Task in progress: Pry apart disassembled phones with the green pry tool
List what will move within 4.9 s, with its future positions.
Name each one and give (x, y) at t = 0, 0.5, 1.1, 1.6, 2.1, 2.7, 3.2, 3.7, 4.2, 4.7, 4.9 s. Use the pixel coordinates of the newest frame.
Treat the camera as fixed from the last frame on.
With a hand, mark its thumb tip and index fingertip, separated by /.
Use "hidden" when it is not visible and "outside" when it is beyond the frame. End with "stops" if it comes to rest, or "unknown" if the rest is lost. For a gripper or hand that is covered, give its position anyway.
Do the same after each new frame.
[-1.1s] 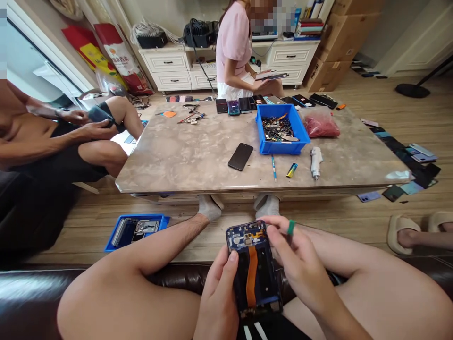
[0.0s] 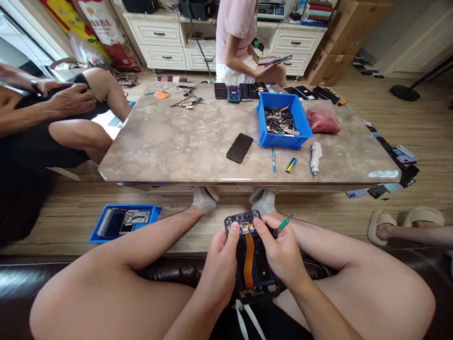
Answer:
opened blue phone with orange ribbon cable: (252, 257) (246, 263) (240, 266) (242, 266) (241, 260) (241, 263) (241, 269) (244, 283) (240, 279) (240, 267) (238, 265)
green pry tool: (280, 228) (278, 253) (268, 286) (286, 254) (261, 235) (269, 234) (274, 233) (281, 227) (287, 233) (271, 239) (266, 237)
small orange flex cable: (251, 227) (241, 232) (247, 238) (254, 233) (246, 228) (247, 230) (251, 231) (262, 239) (260, 235) (250, 234) (250, 235)
left hand: (239, 220)/(248, 220) (230, 221)/(254, 225) (214, 224)/(247, 222) (212, 226)/(246, 220) (219, 242)/(227, 220) (192, 247)/(208, 220) (223, 233)/(248, 225) (214, 236)/(252, 239) (215, 234)/(249, 233) (221, 236)/(235, 226) (221, 240)/(234, 227)
right hand: (254, 217)/(254, 237) (243, 240)/(243, 226) (251, 244)/(248, 243) (260, 234)/(259, 237) (245, 232)/(243, 233) (249, 230)/(248, 240) (252, 233)/(254, 241) (263, 239)/(265, 244) (261, 241)/(259, 233) (252, 237)/(248, 242) (250, 236)/(246, 243)

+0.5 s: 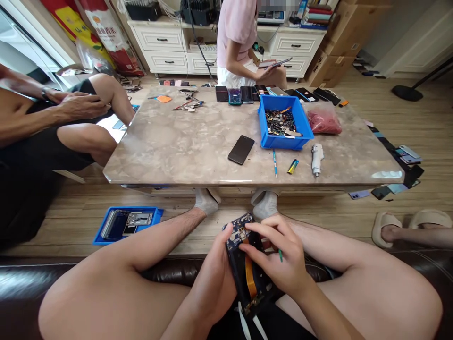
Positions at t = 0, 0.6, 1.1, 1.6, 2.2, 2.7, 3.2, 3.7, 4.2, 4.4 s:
opened blue phone with orange ribbon cable: (249, 264) (243, 268) (244, 267) (244, 261) (244, 265) (243, 271) (247, 284) (243, 280) (242, 268) (241, 266)
green pry tool: (280, 255) (271, 287) (288, 256) (263, 236) (271, 236) (277, 234) (283, 229) (289, 235) (274, 241) (268, 239)
small orange flex cable: (243, 233) (249, 240) (257, 235) (248, 230) (249, 232) (253, 232) (264, 241) (262, 237) (253, 236) (252, 236)
left hand: (233, 223)/(256, 227) (216, 226)/(249, 224) (215, 227)/(248, 222) (222, 244)/(230, 222) (196, 248)/(211, 221) (226, 234)/(250, 227) (217, 238)/(254, 241) (218, 235)/(251, 235) (224, 238)/(238, 228) (224, 242)/(237, 228)
right hand: (246, 242)/(245, 227) (254, 246)/(250, 245) (262, 236)/(262, 238) (248, 233)/(245, 235) (251, 232)/(251, 242) (254, 235)/(256, 243) (266, 240)/(268, 245) (263, 242)/(261, 235) (254, 239)/(251, 244) (252, 237)/(249, 245)

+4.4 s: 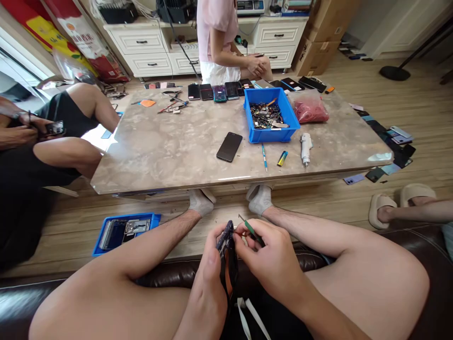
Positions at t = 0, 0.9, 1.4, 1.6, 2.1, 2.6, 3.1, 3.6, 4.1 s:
opened blue phone with orange ribbon cable: (227, 264) (226, 263) (214, 259) (207, 256) (209, 256) (200, 260) (195, 262) (189, 270) (199, 245)
green pry tool: (255, 234) (251, 233) (261, 223) (284, 200) (276, 166) (278, 289) (288, 327) outside (282, 289)
small orange flex cable: (239, 233) (240, 234) (245, 224) (258, 198) hidden hidden hidden hidden hidden
left hand: (208, 242)/(224, 227) (200, 236)/(223, 226) (177, 231)/(212, 221) (187, 228)/(215, 227) (176, 226)/(210, 210) (164, 224)/(220, 217) (161, 230)/(208, 219) (149, 237)/(203, 224) (187, 221)/(182, 221)
right hand: (239, 234)/(236, 242) (238, 232)/(234, 241) (242, 228)/(242, 232) (262, 189)/(260, 190) (277, 144)/(266, 157) (261, 281)/(252, 272) (270, 315)/(253, 310) outside (269, 278)/(254, 277)

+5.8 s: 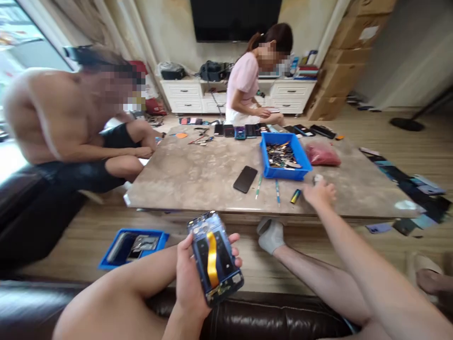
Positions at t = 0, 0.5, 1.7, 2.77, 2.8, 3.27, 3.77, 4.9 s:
opened blue phone with orange ribbon cable: (215, 257) (219, 263) (224, 267) (217, 266) (217, 266) (206, 279) (207, 263) (212, 269)
green pry tool: (258, 186) (258, 186) (258, 186) (258, 188) (258, 189) (256, 197) (237, 338) outside
white electric screwdriver: (320, 182) (319, 192) (317, 194) (311, 203) stops
left hand: (198, 233)/(231, 235) (193, 232)/(232, 233) (197, 233)/(240, 239) (194, 235)/(229, 235) (194, 235)/(229, 236) (180, 245)/(218, 247) (183, 237)/(217, 229) (188, 243)/(221, 240)
right hand: (305, 185)/(316, 182) (314, 188)/(321, 190) (312, 191)/(319, 192) (263, 196)/(264, 189) (261, 196)/(262, 189) (255, 193)/(258, 190) (277, 313)/(291, 304) outside

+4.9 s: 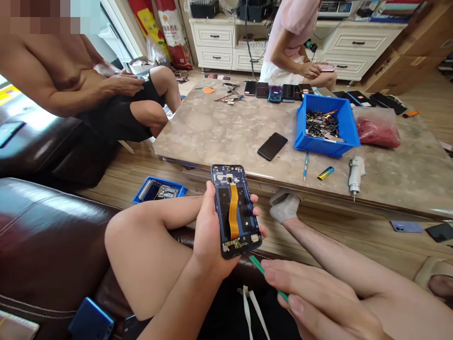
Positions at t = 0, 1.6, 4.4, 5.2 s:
opened blue phone with orange ribbon cable: (236, 211) (239, 210) (224, 210) (218, 209)
green pry tool: (282, 294) (313, 308) hidden (290, 293)
left hand: (214, 184)/(249, 187) (215, 184)/(253, 186) (204, 190)/(233, 190) (196, 191)/(228, 186)
right hand: (285, 297)/(293, 280) (297, 293)/(297, 296) unknown

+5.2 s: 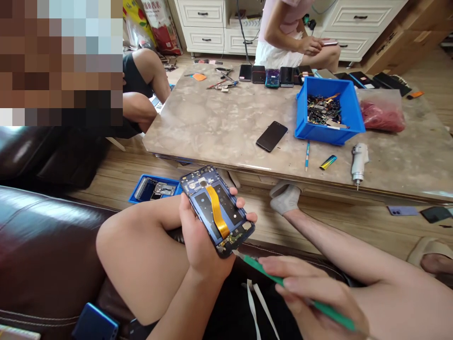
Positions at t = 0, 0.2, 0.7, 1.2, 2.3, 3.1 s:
opened blue phone with orange ribbon cable: (217, 211) (215, 212) (207, 220) (209, 224) (217, 227) (201, 221)
green pry tool: (297, 293) (339, 291) (350, 294) (349, 313) (323, 280) (313, 288)
left hand: (191, 192)/(226, 184) (186, 193)/(225, 184) (171, 198)/(223, 191) (173, 204)/(226, 194) (179, 217)/(239, 204) (172, 202)/(206, 189)
right hand: (290, 288)/(287, 291) (310, 276)/(315, 280) (310, 274)/(309, 275) (312, 286)/(307, 289) (290, 269)/(287, 274) (292, 274)/(285, 267)

